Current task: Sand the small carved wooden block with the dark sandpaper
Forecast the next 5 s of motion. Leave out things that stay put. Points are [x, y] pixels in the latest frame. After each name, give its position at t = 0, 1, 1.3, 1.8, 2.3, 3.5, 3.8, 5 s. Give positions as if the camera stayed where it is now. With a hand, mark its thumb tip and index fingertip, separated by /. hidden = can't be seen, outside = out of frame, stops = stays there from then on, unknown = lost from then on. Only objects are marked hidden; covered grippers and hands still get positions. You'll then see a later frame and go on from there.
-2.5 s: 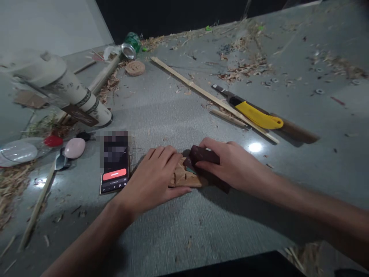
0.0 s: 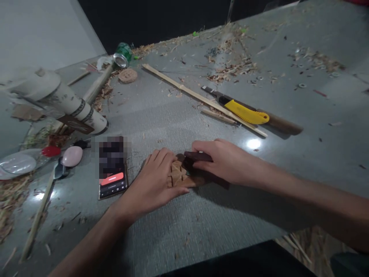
dark folded sandpaper: [201, 161] [199, 163] [197, 161] [197, 161] [197, 161] [194, 156] [193, 155] [194, 159]

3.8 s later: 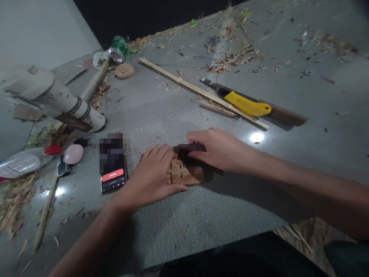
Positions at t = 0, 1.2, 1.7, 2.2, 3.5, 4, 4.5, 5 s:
small carved wooden block: [182, 172] [183, 172] [182, 173] [181, 172] [182, 169] [182, 169] [176, 169] [176, 168]
dark folded sandpaper: [192, 150] [193, 153] [195, 156] [194, 158] [205, 128] [202, 134] [195, 159] [196, 158]
left hand: [191, 191]/[179, 165] [191, 188]/[179, 165] [192, 191]/[179, 166] [191, 187]/[179, 165] [184, 186]/[189, 165] [184, 184]/[180, 164] [183, 181]/[177, 152] [184, 181]/[180, 152]
right hand: [193, 152]/[202, 152] [194, 157]/[200, 157] [194, 162]/[201, 161] [193, 162]/[201, 161] [200, 125]/[205, 124] [197, 132]/[204, 130] [191, 166]/[200, 162] [197, 163]/[200, 162]

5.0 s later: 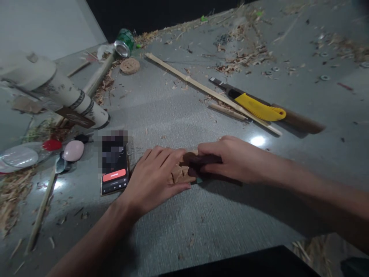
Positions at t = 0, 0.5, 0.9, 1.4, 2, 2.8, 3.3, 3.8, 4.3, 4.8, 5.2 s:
small carved wooden block: [182, 171] [174, 160] [176, 156] [174, 153] [173, 154] [174, 158] stops
dark folded sandpaper: [203, 162] [208, 148] [223, 132] [208, 131] [184, 169] [195, 141] [187, 149] [180, 157] [187, 142] stops
left hand: [190, 186]/[186, 155] [181, 168]/[173, 142] [183, 167]/[173, 143] [178, 165]/[171, 143] [169, 163]/[170, 139] [180, 172]/[167, 151] [180, 174]/[164, 163] stops
right hand: [204, 167]/[207, 166] [205, 137]/[207, 128] [216, 134]/[221, 137] [209, 142]/[205, 128] [202, 161]/[192, 166] [200, 149]/[194, 149] [195, 160]/[189, 155] [195, 165]/[190, 165] [200, 151]/[197, 153] [198, 157]/[192, 155] [197, 157]/[191, 156]

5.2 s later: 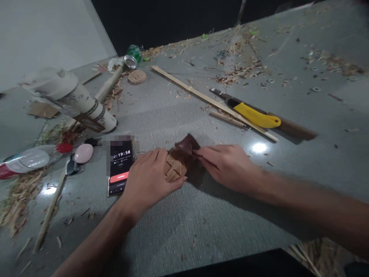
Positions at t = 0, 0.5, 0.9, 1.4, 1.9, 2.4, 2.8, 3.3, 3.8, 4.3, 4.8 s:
dark folded sandpaper: [189, 147] [181, 158] [188, 145] [180, 158] [180, 157] [187, 145] [183, 154] [184, 152] [179, 164] [188, 145] [181, 157]
right hand: [200, 161]/[194, 160] [196, 165]/[192, 167] [201, 156]/[195, 155] [198, 163]/[191, 163] [198, 165]/[193, 167] [200, 155]/[197, 157] [198, 163]/[194, 164] [198, 162]/[191, 161] [197, 167]/[193, 169] [201, 158]/[196, 158] [198, 164]/[194, 165]

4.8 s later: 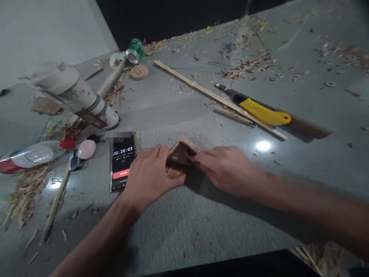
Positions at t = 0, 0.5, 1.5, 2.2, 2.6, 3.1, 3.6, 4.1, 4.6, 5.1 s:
dark folded sandpaper: [183, 155] [185, 154] [186, 151] [190, 145] [182, 161] [184, 156] [185, 152] [188, 146] stops
left hand: [180, 170]/[168, 164] [180, 171]/[168, 164] [181, 172]/[168, 164] [180, 171]/[169, 165] [177, 171]/[169, 166] [178, 171]/[169, 166] [178, 171]/[169, 165] [178, 171]/[169, 164] [180, 172]/[169, 163] [180, 168]/[161, 155]
right hand: [201, 162]/[196, 163] [201, 163]/[195, 162] [203, 160]/[197, 158] [203, 156]/[197, 156] [203, 166]/[198, 167] [204, 163]/[199, 166] [203, 160]/[196, 161] [202, 156]/[195, 158] [203, 154]/[196, 155] [204, 153]/[198, 157]

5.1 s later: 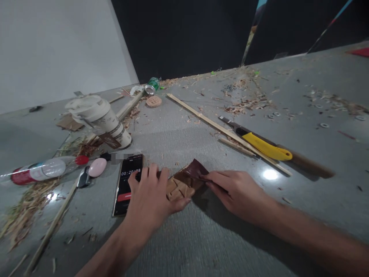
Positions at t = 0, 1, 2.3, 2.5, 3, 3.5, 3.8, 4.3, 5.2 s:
left hand: [185, 195]/[166, 180] [139, 167]/[132, 150] [138, 168]/[137, 156] [138, 169]/[136, 157] [138, 169]/[137, 157] [139, 169]/[138, 156] [140, 172]/[139, 157] [141, 180]/[139, 148] [134, 161]/[131, 148]

